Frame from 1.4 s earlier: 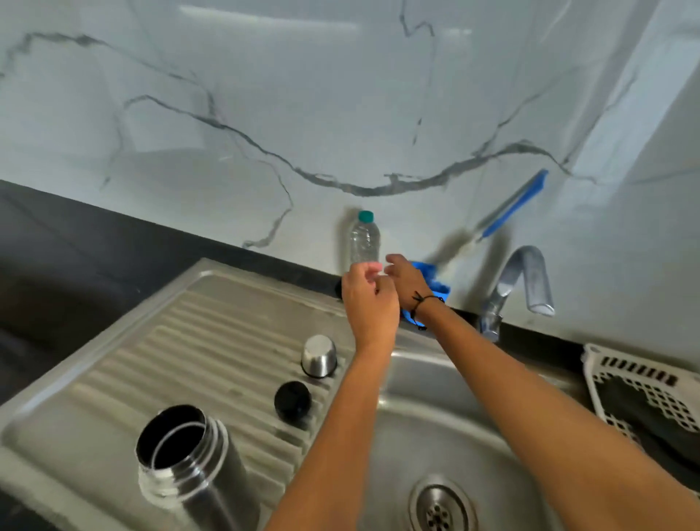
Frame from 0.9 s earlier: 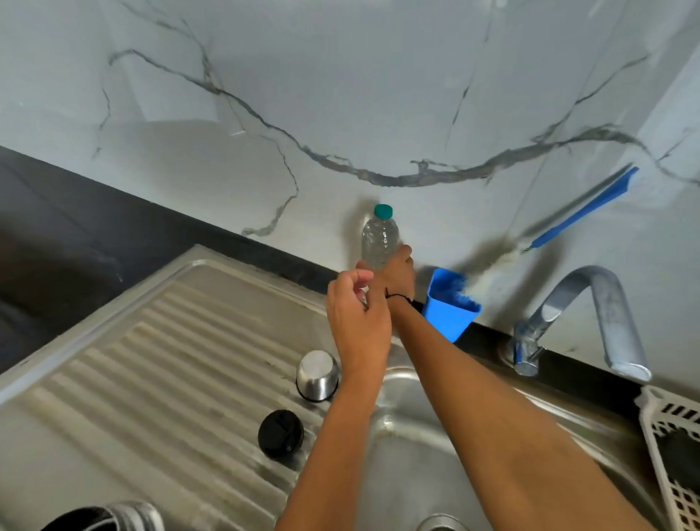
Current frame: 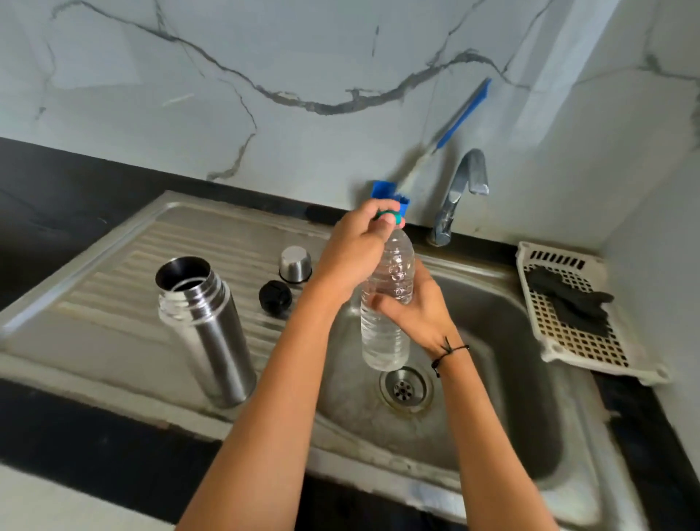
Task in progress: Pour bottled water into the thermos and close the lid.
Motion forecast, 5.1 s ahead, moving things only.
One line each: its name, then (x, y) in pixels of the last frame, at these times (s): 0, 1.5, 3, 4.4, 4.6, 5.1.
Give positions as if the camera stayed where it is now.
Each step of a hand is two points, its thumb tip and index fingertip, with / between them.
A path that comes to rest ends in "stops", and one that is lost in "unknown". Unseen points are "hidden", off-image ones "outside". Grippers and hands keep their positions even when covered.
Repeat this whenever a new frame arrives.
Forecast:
clear plastic water bottle: (387, 296) (378, 357) (352, 362) (541, 308) (517, 306) (498, 294)
teal bottle cap: (389, 217) (313, 350) (275, 411) stops
stainless steel thermos: (209, 334) (209, 334) (209, 334) (386, 297) (382, 294) (374, 291)
left hand: (390, 218)/(405, 207) (318, 341)/(317, 337) (253, 344)/(145, 307) (408, 323)/(371, 275) (403, 319)/(367, 272) (394, 314)/(360, 270)
right hand: (368, 301)/(379, 263) (353, 347)/(378, 302) (337, 348)/(362, 298) (485, 303)/(482, 227) (477, 304)/(466, 232) (468, 297)/(453, 228)

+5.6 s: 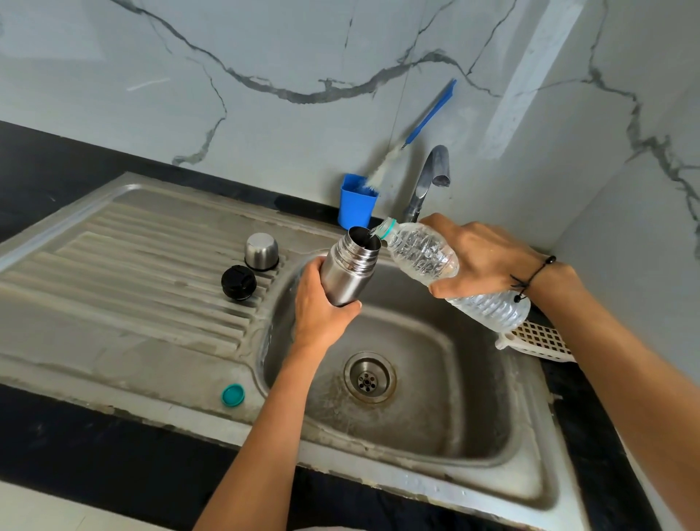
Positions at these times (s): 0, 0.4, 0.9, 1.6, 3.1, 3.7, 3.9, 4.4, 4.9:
clear plastic water bottle: (454, 274) (459, 274) (460, 272) (465, 267) stops
left hand: (361, 305)/(329, 261) (362, 311)/(329, 264) (360, 313)/(327, 268) (363, 315)/(329, 269) (363, 317)/(331, 274) stops
right hand: (429, 285)/(418, 219) (433, 287)/(421, 221) (433, 284)/(420, 219) (439, 279)/(426, 214) (443, 280)/(429, 219) (444, 277)/(428, 217) (443, 278)/(427, 218) (444, 280)/(427, 220) (444, 283)/(428, 224)

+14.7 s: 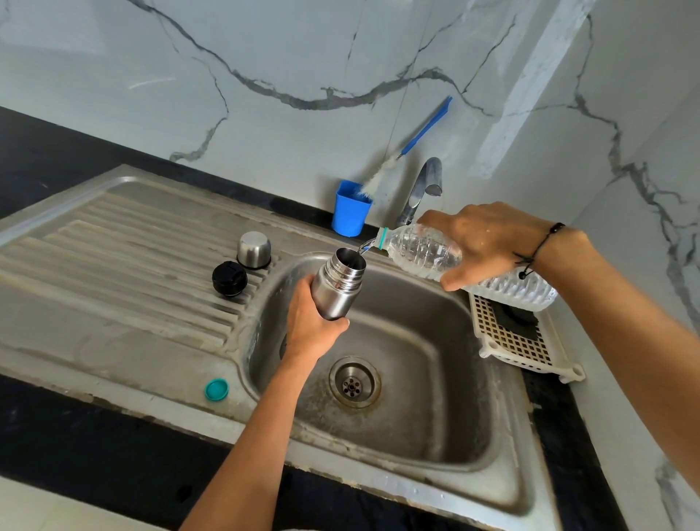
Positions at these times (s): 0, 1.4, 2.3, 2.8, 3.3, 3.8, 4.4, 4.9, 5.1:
clear plastic water bottle: (464, 265) (466, 261) (468, 262) (471, 258) (470, 254) (466, 254) (467, 251) (466, 246) (466, 243)
right hand: (435, 280)/(415, 224) (437, 277)/(415, 219) (439, 279)/(416, 221) (441, 276)/(417, 218) (442, 272)/(418, 214) (437, 273)/(413, 216) (439, 270)/(413, 212) (440, 266)/(412, 205) (440, 264)/(413, 203)

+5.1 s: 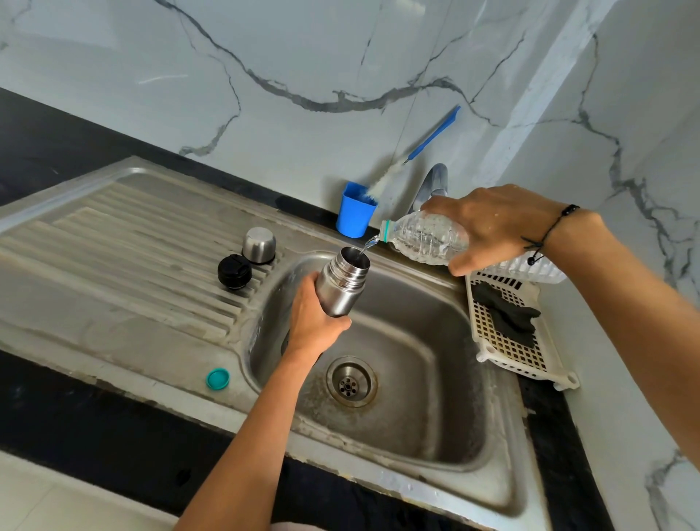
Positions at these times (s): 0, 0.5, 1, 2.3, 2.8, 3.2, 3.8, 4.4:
clear plastic water bottle: (470, 245) (472, 246) (471, 246) (460, 241) (451, 237) (442, 237) (437, 234) (390, 271)
stainless steel thermos: (337, 293) (339, 295) (340, 295) (344, 294) (340, 293) (341, 293) (340, 292) (285, 260)
left hand: (350, 323)/(324, 278) (353, 325)/(326, 279) (353, 325)/(329, 280) (355, 324)/(332, 279) (352, 322)/(329, 277) (353, 323)/(331, 280) (352, 321)/(329, 275) (314, 282)/(273, 232)
right hand: (444, 265)/(420, 205) (445, 266)/(419, 206) (447, 266)/(420, 208) (440, 263)/(405, 206) (435, 258)/(399, 201) (429, 255)/(391, 203) (423, 253)/(388, 197) (358, 276)/(367, 216)

